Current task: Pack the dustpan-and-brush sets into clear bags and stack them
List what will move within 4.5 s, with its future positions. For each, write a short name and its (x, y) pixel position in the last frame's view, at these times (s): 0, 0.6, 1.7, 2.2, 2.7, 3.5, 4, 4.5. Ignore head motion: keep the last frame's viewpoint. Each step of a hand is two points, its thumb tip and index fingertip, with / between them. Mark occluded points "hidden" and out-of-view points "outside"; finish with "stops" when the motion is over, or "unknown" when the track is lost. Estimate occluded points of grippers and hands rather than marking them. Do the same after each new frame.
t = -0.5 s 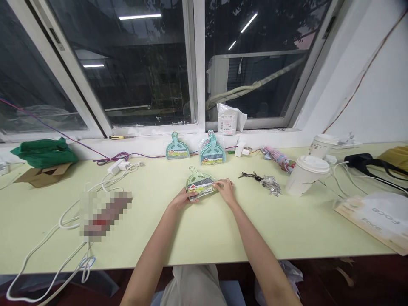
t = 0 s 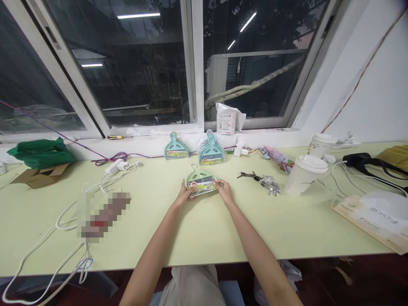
bagged green dustpan-and-brush set: (200, 183) (206, 173) (173, 153) (173, 149) (173, 151) stops
light blue dustpan: (211, 151) (211, 151) (211, 151) (211, 151) (211, 152) (212, 158) (197, 172) (206, 177)
light blue hand brush: (211, 154) (211, 154) (211, 154) (211, 154) (211, 155) (212, 159) (198, 174) (207, 178)
colorful label card: (211, 161) (211, 161) (211, 161) (211, 161) (210, 161) (213, 167) (200, 183) (209, 185)
clear plastic bag: (211, 151) (211, 151) (211, 151) (211, 151) (211, 151) (212, 157) (197, 172) (206, 177)
left hand: (196, 186)/(189, 177) (197, 185)/(197, 180) (165, 163)/(163, 159) (169, 156)/(154, 151) (181, 162)/(180, 153) (182, 155)/(179, 148) (195, 178)/(194, 174) (195, 182)/(193, 178)
right hand: (214, 182)/(214, 184) (219, 179)/(220, 181) (182, 159)/(183, 151) (184, 155)/(183, 147) (222, 152)/(224, 152) (225, 155)/(225, 156) (210, 179)/(209, 178) unknown

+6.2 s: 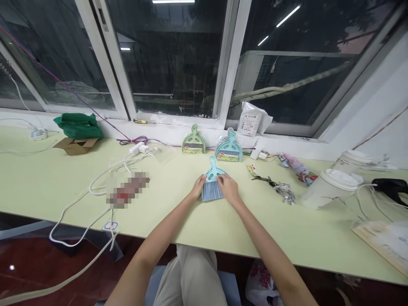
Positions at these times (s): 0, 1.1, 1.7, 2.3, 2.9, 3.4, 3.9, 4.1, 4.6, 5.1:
light blue dustpan: (214, 180) (197, 173) (201, 182) (230, 191) (215, 178) (204, 169) (202, 168) (202, 168) (215, 175) (217, 175)
light blue hand brush: (212, 184) (236, 184) (240, 196) (228, 194) (216, 181) (206, 171) (204, 170) (204, 170) (214, 174) (217, 175)
colorful label card: (252, 171) (252, 171) (252, 171) (252, 171) (252, 171) (231, 173) (221, 181) (227, 181) (217, 178) (221, 180)
left hand: (206, 174)/(209, 176) (189, 174)/(187, 168) (191, 174)/(189, 175) (214, 183)/(217, 185) unknown
right hand: (220, 176)/(220, 179) (233, 170)/(235, 174) (237, 186)/(241, 183) (221, 185)/(222, 184) (218, 171)/(218, 170) (242, 182)/(232, 178) (227, 183)/(227, 178) (228, 181)/(227, 179) (213, 186)/(214, 175) (223, 181)/(229, 176)

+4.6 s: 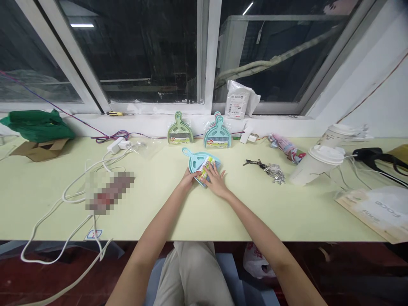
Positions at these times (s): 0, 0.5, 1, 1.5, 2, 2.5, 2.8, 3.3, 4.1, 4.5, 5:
light blue dustpan: (203, 166) (206, 165) (206, 164) (208, 166) (200, 174) (204, 174) (206, 173) (208, 164) (216, 159) (216, 157) (216, 155)
light blue hand brush: (202, 165) (206, 165) (206, 164) (208, 165) (200, 173) (203, 174) (204, 172) (207, 163) (214, 162) (215, 160) (216, 154)
colorful label card: (205, 169) (209, 171) (211, 170) (213, 170) (207, 176) (210, 177) (211, 174) (214, 167) (226, 163) (224, 162) (225, 159)
clear plastic bag: (147, 150) (147, 150) (147, 150) (155, 154) (158, 164) (171, 162) (184, 160) (188, 155) (206, 154) (206, 155) (210, 152)
left hand: (203, 172)/(200, 163) (206, 174)/(201, 165) (180, 153)/(179, 150) (160, 162)/(162, 166) (161, 171)/(163, 172) (177, 165)/(179, 167) (194, 164)/(196, 165) (194, 160)/(191, 157) (210, 167)/(210, 162) (209, 168)/(198, 157) (222, 172)/(224, 173)
right hand: (202, 177)/(202, 166) (212, 171)/(218, 165) (212, 172)/(216, 169) (212, 171)/(216, 168) (207, 177)/(210, 173) (210, 178)/(213, 172) (211, 175)/(214, 172) (215, 169)/(217, 168) (221, 169)/(224, 167) stops

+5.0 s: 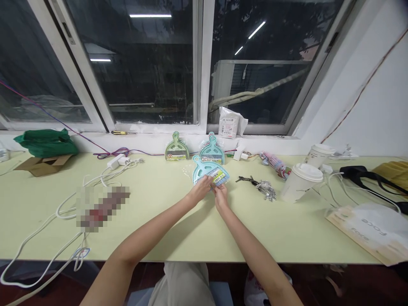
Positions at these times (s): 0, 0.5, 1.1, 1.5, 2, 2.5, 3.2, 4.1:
light blue dustpan: (208, 173) (212, 172) (207, 179) (197, 176) (202, 184) (203, 175) (174, 152) (176, 151)
light blue hand brush: (209, 172) (212, 171) (207, 179) (198, 176) (203, 184) (204, 177) (174, 155) (176, 153)
colorful label card: (216, 176) (216, 178) (210, 186) (200, 184) (203, 192) (203, 186) (175, 161) (177, 160)
clear plastic bag: (201, 170) (209, 170) (207, 179) (199, 180) (202, 185) (203, 175) (174, 152) (176, 150)
left hand: (214, 189)/(216, 190) (205, 177)/(201, 173) (204, 184)/(201, 179) (193, 183)/(192, 178) (199, 191)/(199, 184) (194, 186)/(191, 178) (169, 160)/(162, 154) (182, 180)/(185, 177)
right hand: (211, 185)/(215, 182) (216, 182)/(220, 181) (210, 184)/(213, 184) (215, 190)/(213, 175) (214, 190)/(215, 188) (212, 185)/(218, 178) (181, 157)/(187, 149) (220, 160)/(220, 160)

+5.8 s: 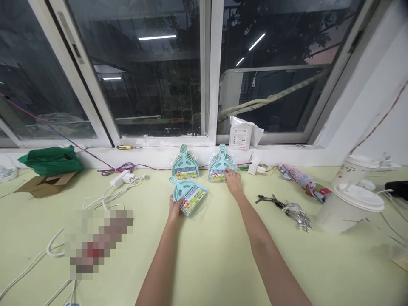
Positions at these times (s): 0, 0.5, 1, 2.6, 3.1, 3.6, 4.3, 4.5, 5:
light blue dustpan: (189, 194) (189, 194) (189, 195) (217, 212) (222, 204) (203, 208) (204, 207) (196, 210) (195, 216)
light blue hand brush: (190, 194) (190, 194) (190, 195) (218, 209) (223, 202) (206, 211) (238, 224) (248, 228) (243, 231)
colorful label card: (194, 200) (193, 200) (193, 200) (224, 219) (229, 211) (253, 201) (260, 223) stops
clear plastic bag: (191, 196) (190, 197) (192, 198) (190, 205) (145, 190) (141, 193) stops
left hand: (184, 196)/(177, 192) (184, 196)/(177, 191) (184, 197)/(177, 192) (182, 198)/(185, 200) (163, 191)/(157, 187) (193, 202)/(194, 199) (198, 204)/(199, 196) (184, 207)/(185, 205) (178, 211)/(180, 212)
right hand: (227, 179)/(223, 173) (225, 175)/(224, 170) (221, 175)/(217, 173) (227, 217)/(229, 212) (230, 212)/(232, 209) (243, 201)/(244, 205) unknown

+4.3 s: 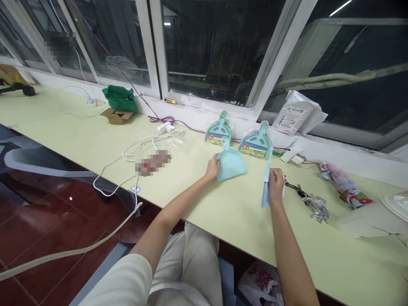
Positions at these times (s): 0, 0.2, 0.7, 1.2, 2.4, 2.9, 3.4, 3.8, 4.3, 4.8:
light blue dustpan: (230, 164) (220, 166) (218, 170) (242, 183) (225, 158) (221, 157) (232, 165) (231, 166) (237, 169) (237, 167)
light blue hand brush: (253, 188) (261, 194) (254, 195) (239, 187) (226, 161) (223, 159) (232, 166) (232, 166) (237, 169) (237, 167)
colorful label card: (284, 181) (284, 181) (284, 181) (284, 181) (256, 174) (249, 174) (244, 167) (242, 168) (246, 172) (245, 171)
clear plastic bag: (179, 140) (179, 140) (179, 140) (179, 140) (179, 140) (179, 140) (179, 140) (179, 140) (179, 140) (202, 154)
left hand: (225, 161)/(227, 156) (210, 160)/(211, 160) (205, 162)/(206, 164) (227, 175)/(229, 171) (221, 160)/(220, 157) (218, 161)/(216, 155) (229, 164)/(229, 163) (229, 172)/(228, 163) (202, 152)/(199, 145) (206, 161)/(204, 165)

